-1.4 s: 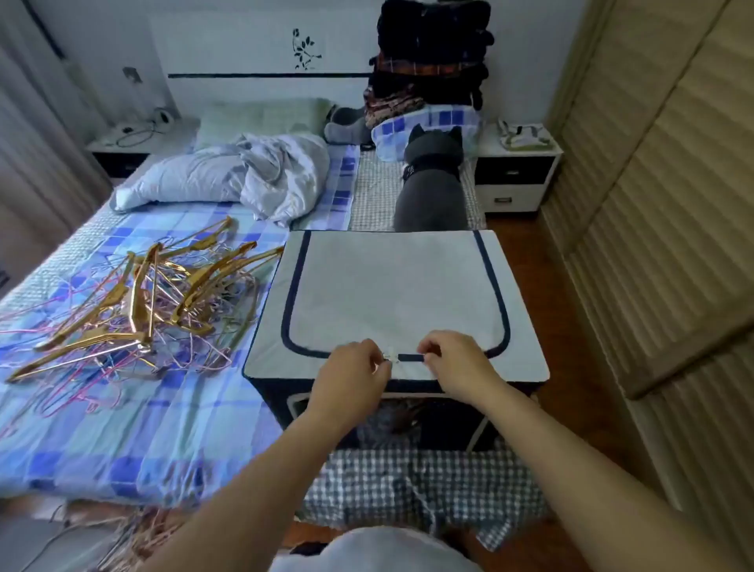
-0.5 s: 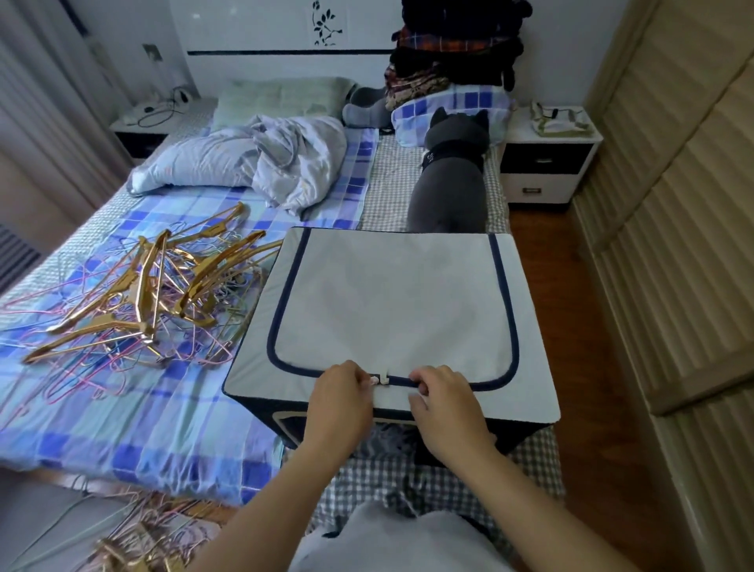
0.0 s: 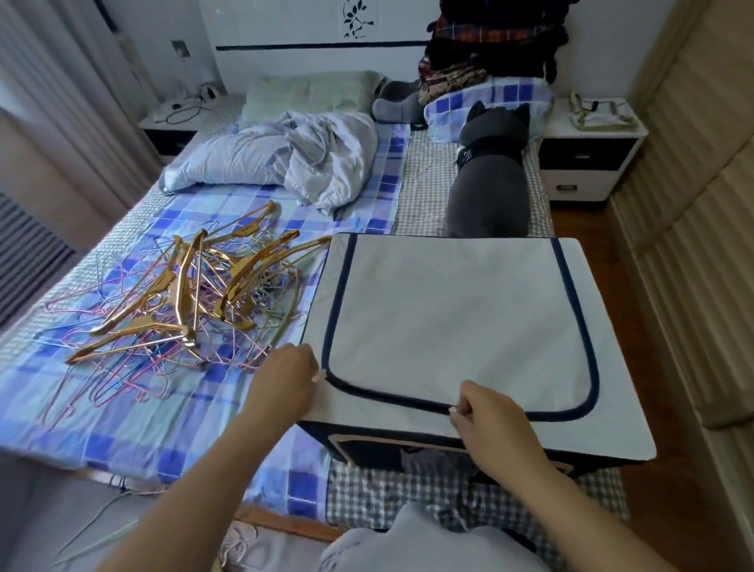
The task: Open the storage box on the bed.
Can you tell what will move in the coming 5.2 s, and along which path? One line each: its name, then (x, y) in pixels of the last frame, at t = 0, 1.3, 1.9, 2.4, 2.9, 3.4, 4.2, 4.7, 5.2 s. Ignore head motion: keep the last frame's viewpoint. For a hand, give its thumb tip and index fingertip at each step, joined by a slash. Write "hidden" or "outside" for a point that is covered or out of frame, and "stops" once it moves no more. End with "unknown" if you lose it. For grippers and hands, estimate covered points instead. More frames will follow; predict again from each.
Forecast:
gray and navy fabric storage box: (462, 348) (449, 325) (455, 331) (475, 327) (459, 323) (442, 321) (435, 316) (445, 317) (450, 328)
left hand: (298, 377)/(309, 374) (421, 379)/(410, 386) (425, 382)/(422, 389) (430, 367)/(424, 375) (354, 299)/(353, 283) (332, 286)/(337, 276) (354, 280)/(339, 249) (342, 308)/(338, 274) (378, 258)/(388, 222)
right hand: (454, 406)/(472, 423) (517, 400)/(538, 424) (571, 240)/(570, 241) (521, 247)/(523, 239) (463, 329)/(467, 340) (476, 320)/(469, 328) (466, 275)/(472, 288) (445, 195)/(442, 185) (513, 253)/(497, 216)

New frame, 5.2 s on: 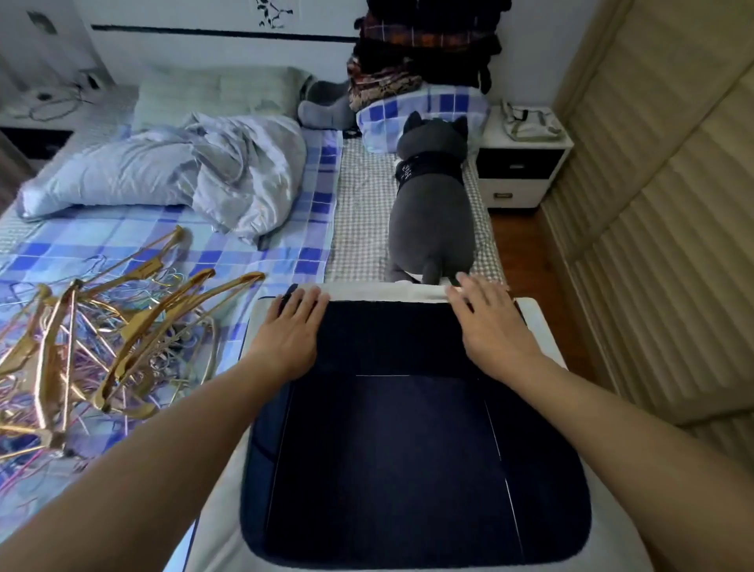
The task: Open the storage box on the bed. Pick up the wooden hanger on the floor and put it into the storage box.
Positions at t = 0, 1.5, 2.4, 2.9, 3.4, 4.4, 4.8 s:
gray and navy fabric storage box: (406, 430) (390, 351) (390, 351) hidden hidden hidden hidden
left hand: (312, 336)/(321, 289) outside unknown
right hand: (473, 328)/(454, 283) outside outside outside outside outside outside

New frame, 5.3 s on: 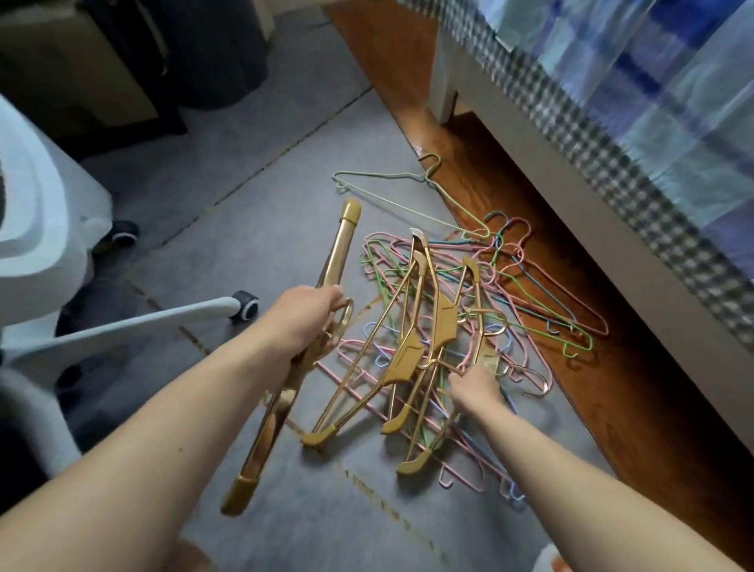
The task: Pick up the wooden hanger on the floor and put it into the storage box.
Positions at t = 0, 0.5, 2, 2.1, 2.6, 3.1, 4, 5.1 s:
golden wooden hanger: (304, 354) (326, 327) (334, 365) (335, 366) (371, 361) (340, 362) (365, 355) hidden
golden wooden hanger: (396, 360) (406, 318) (359, 358) (359, 359) (395, 356) (369, 340) (400, 303) hidden
golden wooden hanger: (438, 322) (438, 322) (433, 324) (427, 320) (413, 361) (390, 340) (436, 319) hidden
golden wooden hanger: (477, 354) (477, 354) (477, 354) (477, 354) (477, 354) (477, 354) (492, 319) hidden
left hand: (339, 288)/(343, 309) (362, 258)/(358, 289) (335, 318)/(358, 307) (331, 308)/(357, 298) (399, 252)/(412, 265) (389, 292)/(407, 279) (401, 280)/(426, 264) unknown
right hand: (457, 377)/(462, 384) (451, 285)/(448, 307) (491, 323)/(494, 329) (490, 313)/(485, 325) (382, 270)/(381, 268) (537, 405)/(552, 406) (541, 290)/(553, 323) unknown

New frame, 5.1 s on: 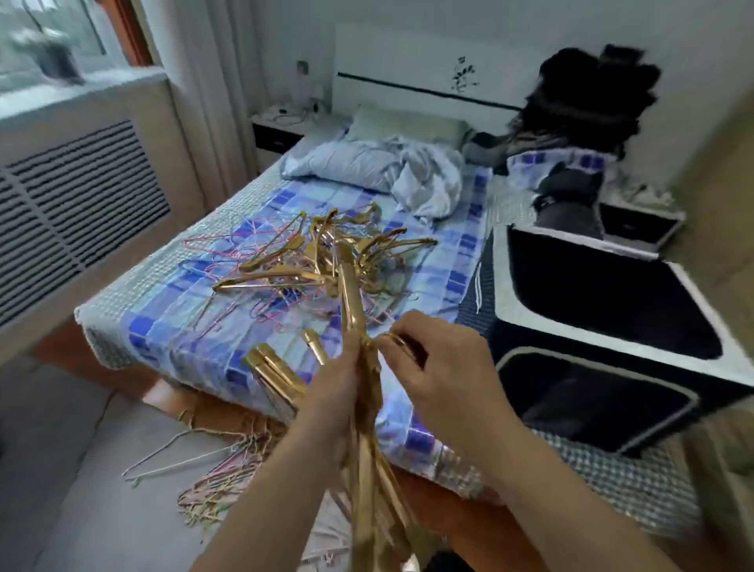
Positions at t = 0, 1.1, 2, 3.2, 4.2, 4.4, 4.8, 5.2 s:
golden wooden hanger: (318, 430) (496, 215) (461, 235) (516, 193) (608, 187) (605, 173) (584, 206) (634, 189)
golden wooden hanger: (336, 436) (538, 176) (485, 212) (547, 179) (652, 163) (646, 151) (618, 186) (680, 166)
golden wooden hanger: (353, 425) (573, 161) (485, 227) (550, 181) (682, 228) (606, 294) (549, 351) (604, 311)
golden wooden hanger: (364, 383) (657, 202) (578, 308) (620, 273) stops
left hand: (354, 324)/(383, 362) (514, 115)/(527, 116) (464, 218)/(474, 216) (514, 160)/(526, 153) (611, 109)/(626, 102) (609, 104)/(621, 98) (570, 134)/(583, 128) (634, 122)/(645, 112)
right hand: (380, 336)/(399, 356) (729, 196)/(718, 194) (583, 315)/(578, 317) (605, 223)/(595, 217) (670, 245)/(676, 247) (600, 303)/(604, 303) (566, 345)/(561, 351) (648, 195)/(626, 205)

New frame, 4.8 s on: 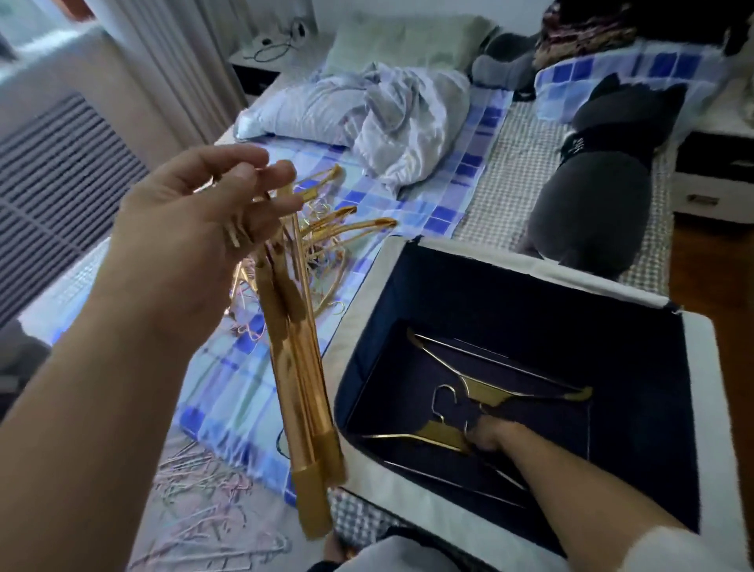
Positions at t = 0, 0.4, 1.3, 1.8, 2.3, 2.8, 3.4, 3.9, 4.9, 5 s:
golden wooden hanger: (280, 342) (401, 303) (458, 364) (376, 330) (404, 316) (397, 310) (402, 325) (552, 402) (458, 456) (457, 461)
golden wooden hanger: (304, 324) (421, 293) (508, 371) (497, 392) (508, 407) (501, 400) (482, 382) stops
left hand: (254, 174)/(266, 163) (396, 128)/(418, 97) (439, 217)/(467, 191) (344, 207)/(371, 181) (358, 180)/(378, 166) (344, 186)/(368, 171) (398, 230)/(416, 185) (562, 332)/(549, 276) (341, 411)/(331, 372) (342, 413)/(330, 373)
right hand: (473, 430)/(474, 428) (521, 263)/(494, 269) (552, 436)/(540, 418) (524, 411)/(518, 401) (519, 423)/(522, 428) (478, 394)/(477, 394) (500, 333)/(483, 338) (537, 355)/(533, 367) (495, 487)/(498, 470) (489, 492)/(492, 466)

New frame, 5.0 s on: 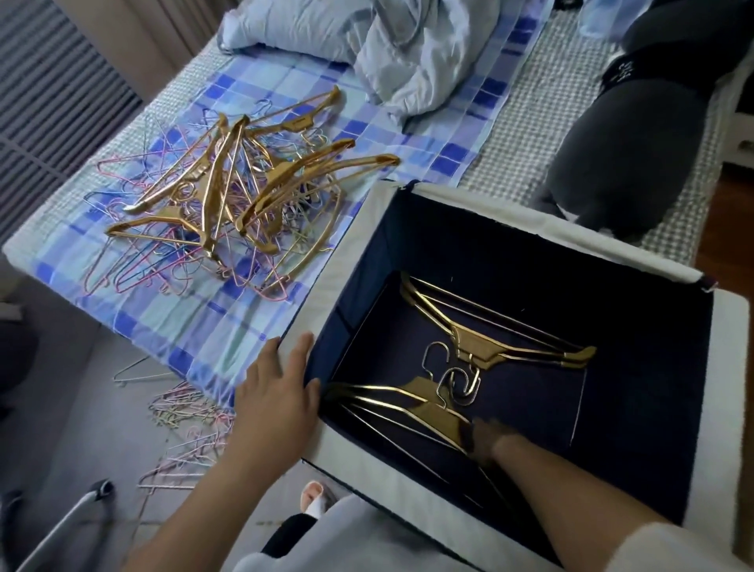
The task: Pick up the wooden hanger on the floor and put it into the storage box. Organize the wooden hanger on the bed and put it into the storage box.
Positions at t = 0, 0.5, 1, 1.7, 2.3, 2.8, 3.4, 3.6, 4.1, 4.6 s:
golden wooden hanger: (438, 422) (422, 433) (422, 433) hidden hidden hidden hidden hidden hidden hidden
golden wooden hanger: (168, 221) (168, 221) (168, 221) (168, 221) (168, 221) (168, 221) (168, 221) (157, 212) (182, 134) (254, 164)
golden wooden hanger: (194, 169) (194, 169) (194, 169) (194, 169) (194, 169) (194, 169) (194, 169) (194, 169) (194, 169) (174, 156)
left hand: (313, 377)/(302, 334) (313, 375)/(304, 333) (227, 359)/(242, 348) outside outside (106, 301)/(113, 301) (195, 223)/(196, 230) (175, 213)/(176, 219) (104, 151)/(108, 157) (155, 152)/(152, 152)
right hand: (468, 451)/(475, 426) (450, 396)/(455, 391) (300, 282)/(294, 277) outside/(30, 482) (96, 321)/(111, 331) (199, 225)/(211, 238) (202, 224)/(203, 233) (206, 228)/(206, 239) (148, 202)/(145, 189) (225, 228)/(234, 205)

